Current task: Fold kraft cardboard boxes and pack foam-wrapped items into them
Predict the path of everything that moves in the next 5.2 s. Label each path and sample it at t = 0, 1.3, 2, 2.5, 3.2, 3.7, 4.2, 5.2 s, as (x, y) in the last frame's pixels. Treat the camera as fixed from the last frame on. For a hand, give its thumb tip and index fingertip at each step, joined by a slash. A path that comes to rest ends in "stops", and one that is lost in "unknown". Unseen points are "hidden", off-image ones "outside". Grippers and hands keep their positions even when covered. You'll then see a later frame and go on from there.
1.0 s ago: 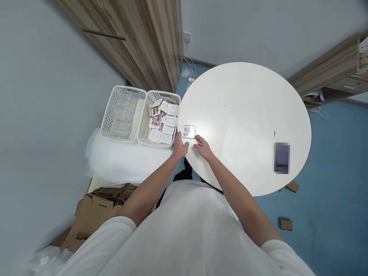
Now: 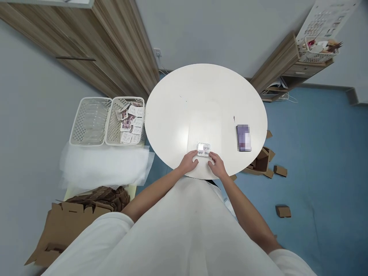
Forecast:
small clear plastic case: (204, 150) (204, 150) (204, 150) (204, 150) (204, 158) (202, 150) stops
left hand: (196, 160)/(199, 152) (199, 174)/(199, 159) (192, 152)/(192, 154) (191, 153)/(198, 150) (200, 161)/(202, 157) (196, 149)/(196, 149) (190, 148)/(191, 145) (201, 155)/(201, 145)
right hand: (209, 162)/(207, 153) (208, 164)/(207, 165) (219, 154)/(218, 151) (216, 155)/(210, 153) (208, 161)/(208, 158) (210, 147)/(208, 146) (213, 145)/(210, 143) (207, 156)/(205, 149)

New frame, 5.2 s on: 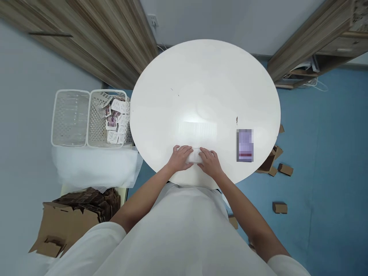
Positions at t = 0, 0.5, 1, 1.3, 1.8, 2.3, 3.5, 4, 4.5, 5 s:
white foam wrapping sheet: (196, 146) (194, 154) (192, 149) (194, 149) (195, 149) (189, 149) (190, 153) stops
left hand: (192, 164)/(194, 152) (193, 169)/(193, 162) (180, 152)/(177, 155) (188, 160)/(193, 151) (195, 167)/(199, 155) (187, 165)/(183, 153) (193, 163)/(194, 161) (192, 164)/(193, 155) (188, 172)/(191, 157) (186, 158)/(183, 150)
right hand: (199, 164)/(198, 156) (200, 169)/(199, 162) (204, 150)/(204, 147) (206, 150)/(210, 142) (208, 156)/(213, 149) (199, 157)/(196, 153) (196, 160)/(193, 157) (197, 162)/(192, 156) (195, 167)/(190, 161) (195, 152)/(193, 146)

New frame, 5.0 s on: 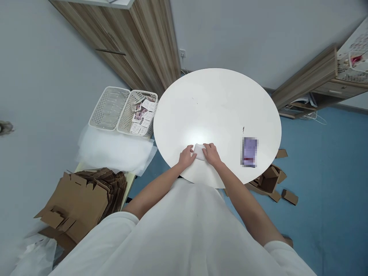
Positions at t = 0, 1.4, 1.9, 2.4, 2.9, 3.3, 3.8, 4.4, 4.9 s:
white foam wrapping sheet: (199, 152) (164, 122) stops
kraft cardboard folding box: (74, 205) (74, 205) (74, 205) (74, 205) (80, 204) (82, 203) (84, 202) (72, 202) (127, 157)
left hand: (196, 154)/(194, 147) (163, 134)/(160, 124) (161, 154)/(163, 148) (150, 177)/(152, 170) (103, 214)/(94, 211) (99, 224)/(95, 218) (103, 226)/(92, 216) (76, 226)/(48, 230) (120, 181)/(110, 168)
right hand: (204, 150)/(203, 145) (163, 133)/(168, 123) (171, 149)/(175, 141) (164, 166)/(163, 163) (106, 192)/(106, 182) (100, 186)/(103, 180) (102, 199)/(97, 186) (79, 197)/(81, 189) (149, 166)/(152, 156)

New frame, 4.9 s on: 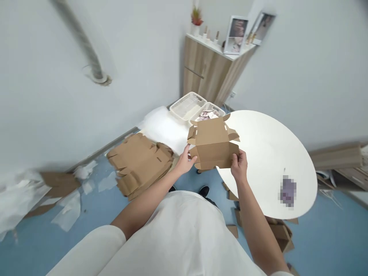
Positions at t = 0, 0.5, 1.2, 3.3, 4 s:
kraft cardboard folding box: (213, 143) (251, 169) (241, 171) (243, 159) (244, 170)
left hand: (196, 158)/(191, 144) (236, 168)/(236, 163) (236, 157)/(234, 146) (253, 181)/(250, 176) (231, 166)/(226, 153)
right hand: (234, 155)/(234, 151) (268, 184)/(268, 182) (264, 182)/(261, 176) unknown

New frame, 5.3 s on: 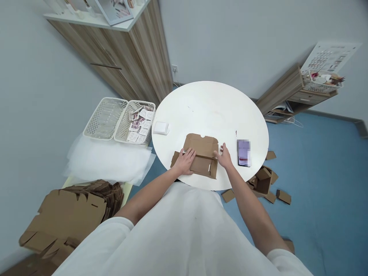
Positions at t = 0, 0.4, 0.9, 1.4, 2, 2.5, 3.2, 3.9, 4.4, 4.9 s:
left hand: (193, 172)/(198, 153) (190, 170)/(185, 149) (179, 166)/(175, 154) (179, 160)/(180, 148) (184, 158)/(181, 153) (180, 160)/(178, 155) (186, 160)/(184, 153) (192, 170)/(188, 148) (193, 171)/(190, 150) (194, 172)/(190, 151)
right hand: (214, 153)/(220, 144) (204, 173)/(204, 152) stops

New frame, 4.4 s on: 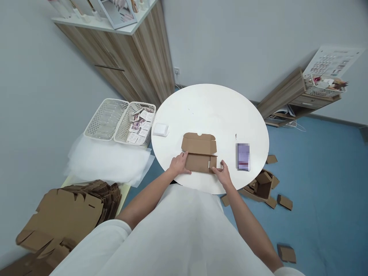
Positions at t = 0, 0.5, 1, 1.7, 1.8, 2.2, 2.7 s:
right hand: (215, 167)/(224, 159) (218, 165)/(222, 155) (217, 177)/(214, 160) (211, 164)/(212, 158) (211, 164)/(212, 161) stops

